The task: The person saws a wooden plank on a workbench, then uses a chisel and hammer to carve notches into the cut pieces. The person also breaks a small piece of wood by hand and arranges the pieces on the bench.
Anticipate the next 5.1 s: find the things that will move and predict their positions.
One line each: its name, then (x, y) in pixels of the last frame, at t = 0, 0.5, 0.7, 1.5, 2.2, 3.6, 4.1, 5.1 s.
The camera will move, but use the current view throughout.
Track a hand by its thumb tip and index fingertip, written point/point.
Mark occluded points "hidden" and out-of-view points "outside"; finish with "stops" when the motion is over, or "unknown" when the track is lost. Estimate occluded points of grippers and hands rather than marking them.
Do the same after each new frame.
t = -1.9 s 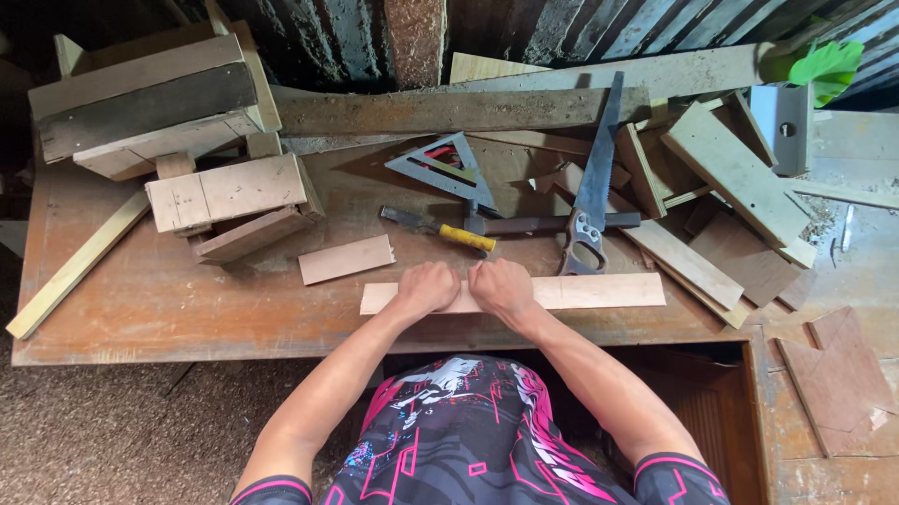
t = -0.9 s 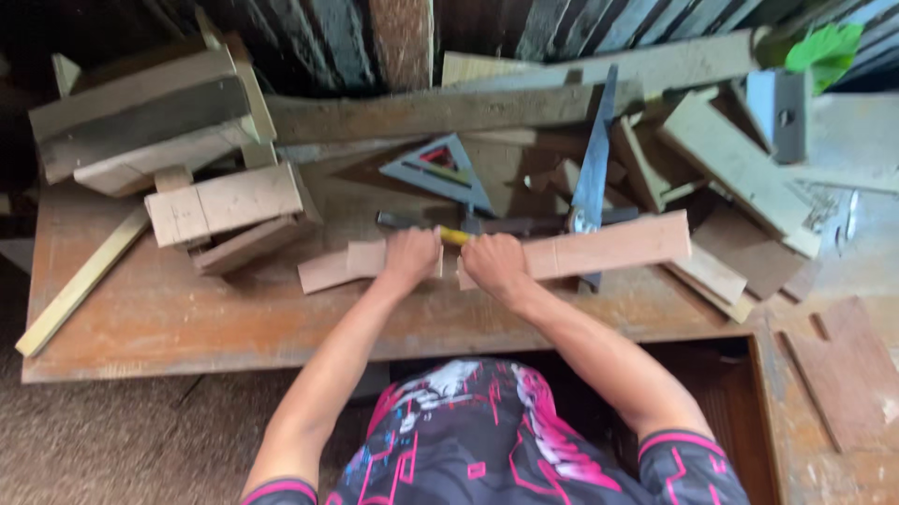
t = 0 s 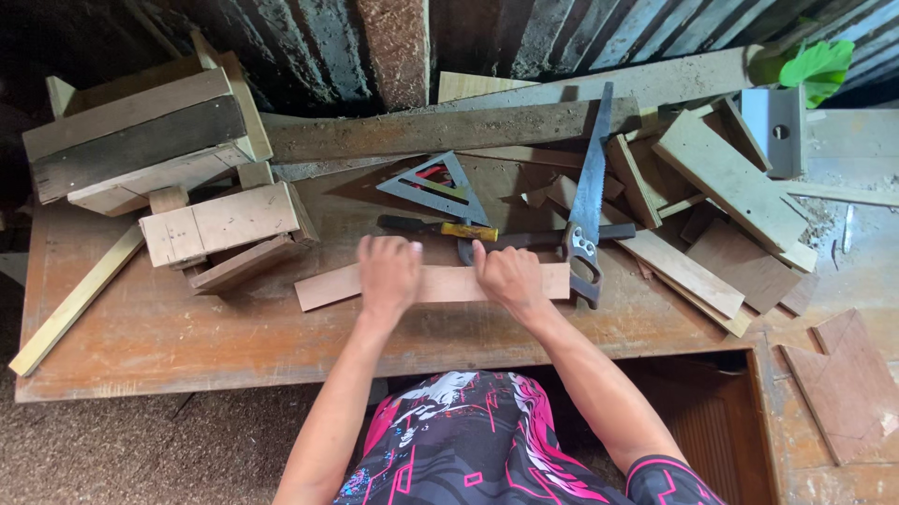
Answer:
thin plywood piece: (428, 283) (410, 292) (411, 288) (409, 289) (405, 296) (424, 293) (412, 296) (411, 299)
thin plywood piece: (524, 282) (518, 296) (515, 288) (512, 281) (511, 285) (533, 254) (531, 280) (518, 289)
left hand: (417, 243)/(408, 258) (456, 266)/(443, 289) (454, 267)/(445, 286) (452, 259)/(439, 282) (443, 261)/(436, 285) (452, 256)/(457, 291) (459, 255)/(446, 281) (462, 261)/(450, 286)
right hand: (475, 242)/(498, 273) (463, 264)/(480, 294) (464, 266)/(481, 291) (469, 257)/(485, 283) (464, 259)/(481, 288) (459, 259)/(491, 269) (467, 252)/(492, 278) (474, 259)/(490, 284)

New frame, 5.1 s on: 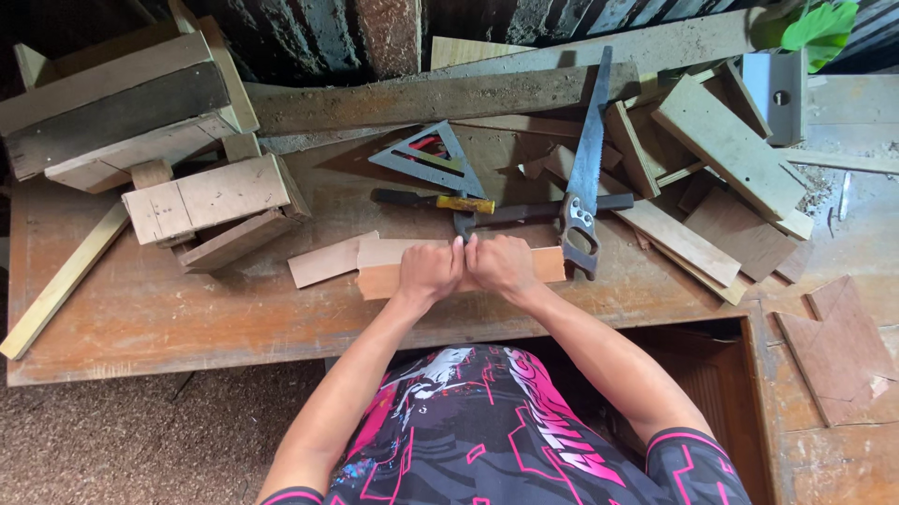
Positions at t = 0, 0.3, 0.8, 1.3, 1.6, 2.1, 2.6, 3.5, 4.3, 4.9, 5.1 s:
yellow-handled chisel: (437, 201) (437, 201) (437, 201) (437, 201) (437, 201) (437, 201) (437, 201) (437, 201) (441, 203) (530, 299) (508, 311)
thin plywood piece: (407, 278) (419, 254) (446, 268) (449, 258) (439, 270) (412, 287) (409, 290) (395, 285) (380, 291) (480, 415) (480, 415)
thin plywood piece: (517, 267) (522, 252) (517, 270) (475, 255) (483, 268) (528, 233) (502, 271) (491, 269) outside stops
left hand: (459, 238)/(448, 264) (453, 237)/(449, 243) (454, 257)/(432, 260) (459, 264)/(450, 275) (449, 275)/(442, 275) (413, 270)/(426, 292) (428, 313)/(415, 275) (420, 311)/(402, 279) (430, 308)/(423, 270) (512, 292)/(498, 273) (513, 295)/(493, 273)
right hand: (471, 236)/(488, 262) (471, 235)/(482, 248) (492, 268)/(508, 256) (469, 260)/(473, 265) (473, 273)/(477, 260) (520, 238)/(509, 234) (485, 304)/(489, 258) (484, 301)/(486, 264) (480, 218)/(481, 196) (538, 303)/(539, 275) (540, 338)/(540, 312)

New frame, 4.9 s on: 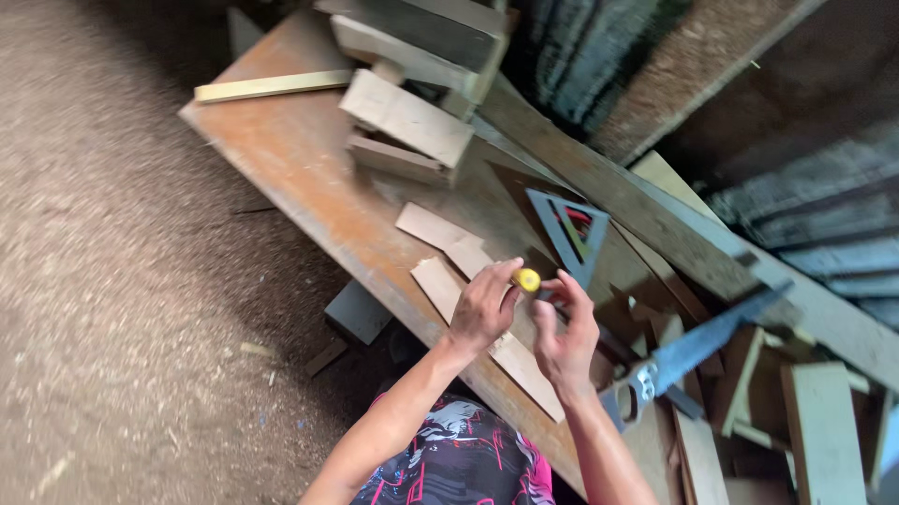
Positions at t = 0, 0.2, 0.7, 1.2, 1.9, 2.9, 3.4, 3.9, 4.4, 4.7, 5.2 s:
yellow-handled chisel: (534, 288) (508, 289) (502, 297) (363, 264) (320, 273) (310, 316) (316, 302) (368, 277) stops
claw hammer: (610, 346) (610, 346) (610, 346) (610, 346) (610, 346) (610, 346) (610, 346) (610, 346) (558, 292) (547, 302) (520, 309)
hand saw: (684, 356) (684, 356) (684, 356) (684, 356) (684, 356) (684, 356) (684, 356) (684, 356) (684, 356) (684, 356) (598, 270)
thin plywood piece: (445, 295) (445, 295) (507, 354) (406, 295) (364, 273) (357, 270) (356, 252) stops
left hand: (516, 284)/(515, 258) (516, 288)/(510, 258) (513, 302)/(507, 270) (354, 254)/(327, 228) (314, 259)/(278, 240) (292, 294)/(290, 310) (304, 274)/(299, 286) (388, 258)/(374, 263) stops
right hand: (535, 305)/(551, 281) (512, 347)/(526, 325) (510, 362)/(533, 341) (486, 299)/(492, 279) (396, 318)/(407, 268) (376, 309)/(396, 267) (422, 256)/(432, 271) (454, 247)/(462, 249) (555, 267)/(568, 237) (550, 255)/(552, 235) (540, 229)/(539, 224)

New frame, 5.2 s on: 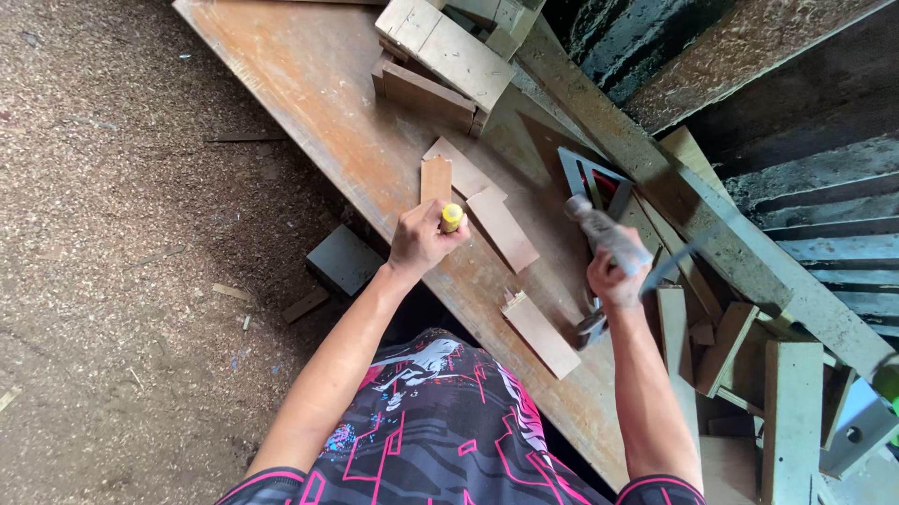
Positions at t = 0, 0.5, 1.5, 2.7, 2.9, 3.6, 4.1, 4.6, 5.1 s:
yellow-handled chisel: (449, 220) (458, 224) (455, 226) (457, 229) (457, 229) (396, 228) (396, 237) (424, 233) (438, 221)
claw hammer: (617, 267) (669, 177) (573, 301) (591, 291) (570, 356) (524, 281) (516, 279) (515, 276) (492, 331)
hand saw: (649, 283) (626, 274) (613, 289) stops
left hand: (463, 215)/(448, 213) (470, 224)/(454, 218) (466, 223)/(448, 226) (468, 225)/(450, 226) (471, 229)/(452, 231) (381, 200)/(383, 215) (398, 215)/(391, 223) (441, 227)/(424, 231) (448, 218)/(430, 228)
right hand: (602, 236)/(602, 231) (662, 143)/(656, 127) (513, 218)/(541, 217) (547, 211)/(558, 203) (506, 242)/(538, 234) (509, 228)/(519, 227) (504, 231)/(510, 226) (503, 222)/(512, 225) (493, 209)/(512, 202)

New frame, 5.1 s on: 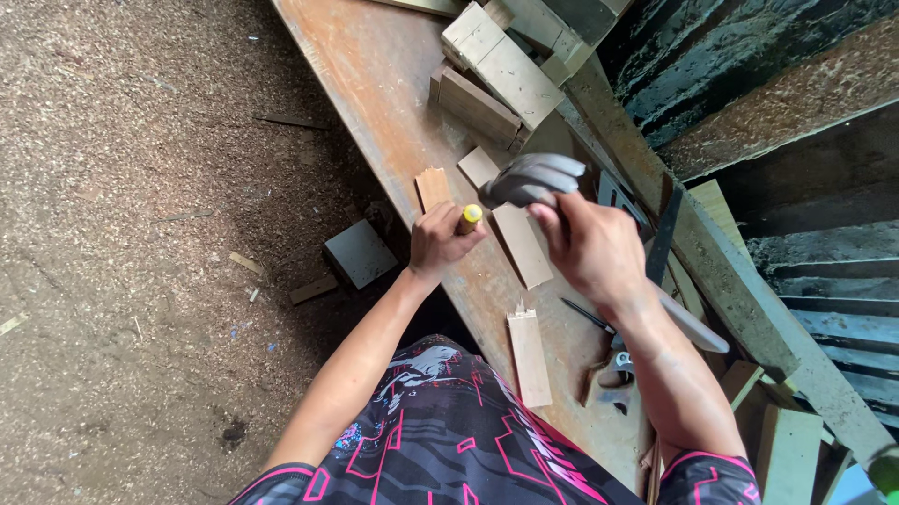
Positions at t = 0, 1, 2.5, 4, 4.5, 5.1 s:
yellow-handled chisel: (468, 220) (461, 226) (390, 212) (430, 213) (463, 217) (487, 207)
claw hammer: (593, 238) (589, 256) (572, 285) stops
thin plywood piece: (437, 202) (437, 202) (437, 202) (462, 196) (471, 191) (477, 188)
left hand: (478, 219)/(459, 225) (473, 223)/(456, 226) (359, 181)/(373, 193) (422, 185)/(420, 191) (474, 194)/(465, 204) (503, 195)/(490, 204)
right hand: (530, 210)/(548, 208) (510, 230)/(529, 218) (546, 254)/(559, 239) (466, 257)/(473, 240) stops

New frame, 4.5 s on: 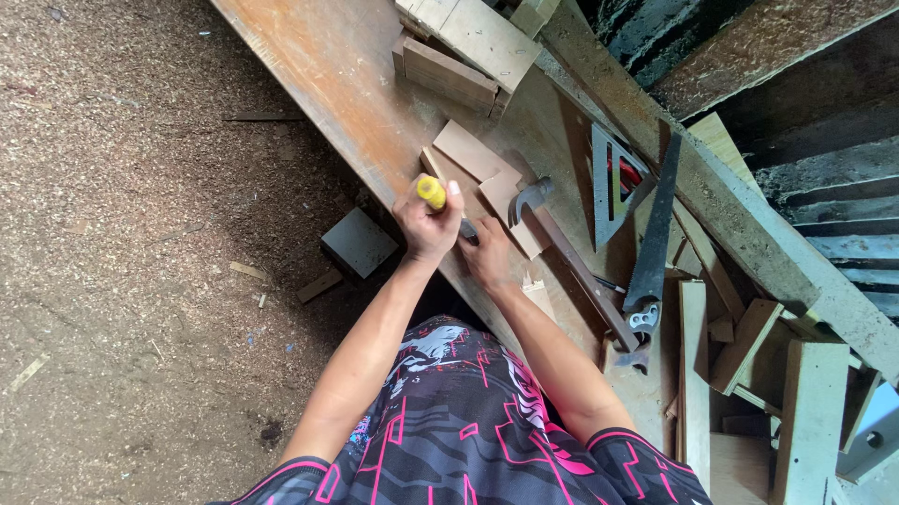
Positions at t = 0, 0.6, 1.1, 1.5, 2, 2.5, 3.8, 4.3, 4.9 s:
yellow-handled chisel: (445, 208) (468, 194) (476, 195) (477, 197) (479, 196) (480, 198) (474, 205) (466, 204) (414, 183)
claw hammer: (566, 254) (566, 254) (566, 254) (566, 254) (570, 260) (675, 226) (636, 253) (624, 254) (579, 255)
left hand: (453, 181)/(446, 194) (483, 178)/(471, 190) (507, 186)/(489, 209) (502, 182)/(488, 209) (503, 182)/(488, 208) (505, 188)/(486, 210) (500, 192)/(483, 209) (493, 190)/(476, 209) (394, 137)/(403, 169)
right hand: (459, 237)/(468, 221) (459, 242)/(464, 221) (463, 239)/(466, 215) (465, 242)/(467, 229) (537, 220)/(547, 205) (601, 192)/(610, 185) (538, 207)/(558, 204) (536, 207)/(553, 201) (560, 213)/(562, 230)

